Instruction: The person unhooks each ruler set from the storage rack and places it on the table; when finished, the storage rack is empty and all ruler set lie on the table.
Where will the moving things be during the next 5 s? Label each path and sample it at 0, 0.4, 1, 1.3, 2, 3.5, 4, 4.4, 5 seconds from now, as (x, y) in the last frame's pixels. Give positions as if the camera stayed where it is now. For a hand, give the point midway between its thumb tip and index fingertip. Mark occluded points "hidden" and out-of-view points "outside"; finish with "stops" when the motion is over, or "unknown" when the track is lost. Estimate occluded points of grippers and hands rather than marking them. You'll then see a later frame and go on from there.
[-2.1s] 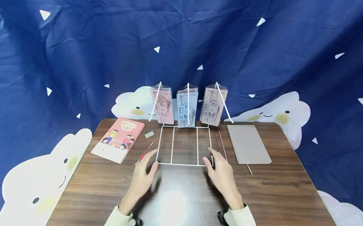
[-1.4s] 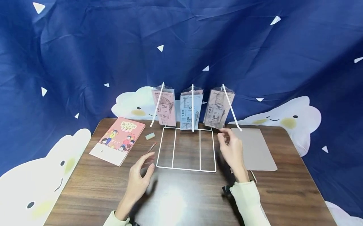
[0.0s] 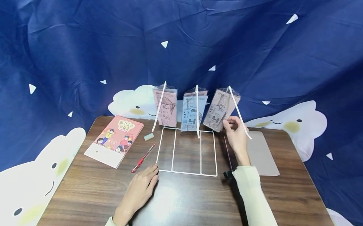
pale pink ruler set packet: (220, 111) (219, 114) (223, 123) (227, 130) (234, 147) (245, 172) (246, 173) (248, 178) (240, 191)
right hand: (230, 120) (230, 121) (236, 129) (240, 136) (248, 154) (262, 181) (263, 182) (267, 189) (256, 197)

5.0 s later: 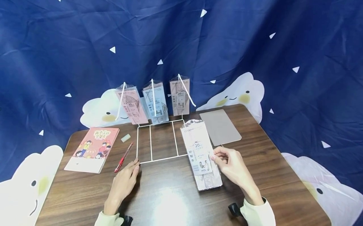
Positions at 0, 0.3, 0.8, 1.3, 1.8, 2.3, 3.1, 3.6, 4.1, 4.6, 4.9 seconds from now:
pale pink ruler set packet: (201, 156) (196, 162) (187, 161) (186, 162) stops
right hand: (215, 157) (207, 161) (197, 159) (196, 159) (198, 158) (197, 149) (194, 115) (192, 105) (189, 106) (190, 109) (192, 111)

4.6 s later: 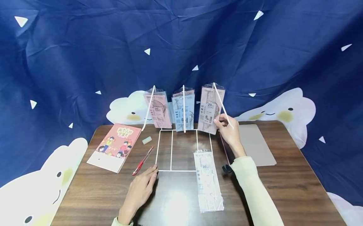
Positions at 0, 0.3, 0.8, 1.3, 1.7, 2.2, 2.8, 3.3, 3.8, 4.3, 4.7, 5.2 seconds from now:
pale pink ruler set packet: (210, 110) (212, 114) (214, 121) (217, 127) (219, 133) (224, 147) (231, 162) (229, 171) (214, 175) (211, 178) (210, 178) (209, 180)
right hand: (219, 120) (222, 124) (225, 131) (228, 134) (231, 141) (237, 159) (246, 177) (246, 186) (227, 185) (221, 182) (221, 181) (223, 167)

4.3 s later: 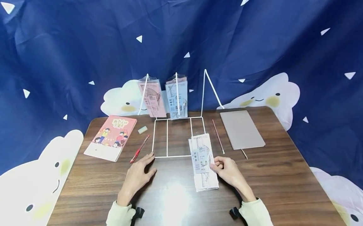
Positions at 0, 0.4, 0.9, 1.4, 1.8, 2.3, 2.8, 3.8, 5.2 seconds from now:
blue ruler set packet: (178, 100) (178, 100) (178, 100) (178, 100) (178, 100) (178, 103) (179, 107) (183, 123) (185, 140)
right hand: (215, 164) (215, 164) (216, 150) (197, 116) (190, 103) (188, 106) (190, 109) (195, 125) (199, 143)

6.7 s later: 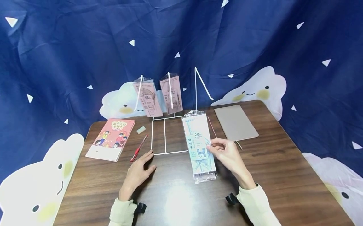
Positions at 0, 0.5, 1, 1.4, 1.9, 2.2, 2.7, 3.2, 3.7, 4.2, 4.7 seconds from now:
blue ruler set packet: (199, 144) (196, 147) (197, 148) (191, 144) stops
pink ruler set packet: (171, 95) (171, 95) (171, 95) (171, 95) (171, 95) (170, 94) (171, 96) (171, 100) (173, 105) (173, 114) (175, 123)
right hand: (211, 146) (211, 150) (212, 151) (207, 133) (187, 101) (184, 99) (182, 103) (183, 108) (185, 114) (186, 123) (189, 134)

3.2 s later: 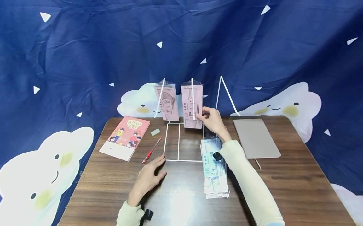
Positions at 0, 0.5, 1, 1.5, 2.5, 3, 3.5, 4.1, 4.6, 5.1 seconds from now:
pink ruler set packet: (192, 107) (193, 113) (194, 122) (195, 133) (198, 152) (198, 160) (212, 159) (213, 163) (214, 163) (198, 166)
right hand: (201, 115) (204, 123) (204, 133) (207, 145) (214, 167) (215, 175) (224, 171) (225, 172) (224, 169) (224, 160)

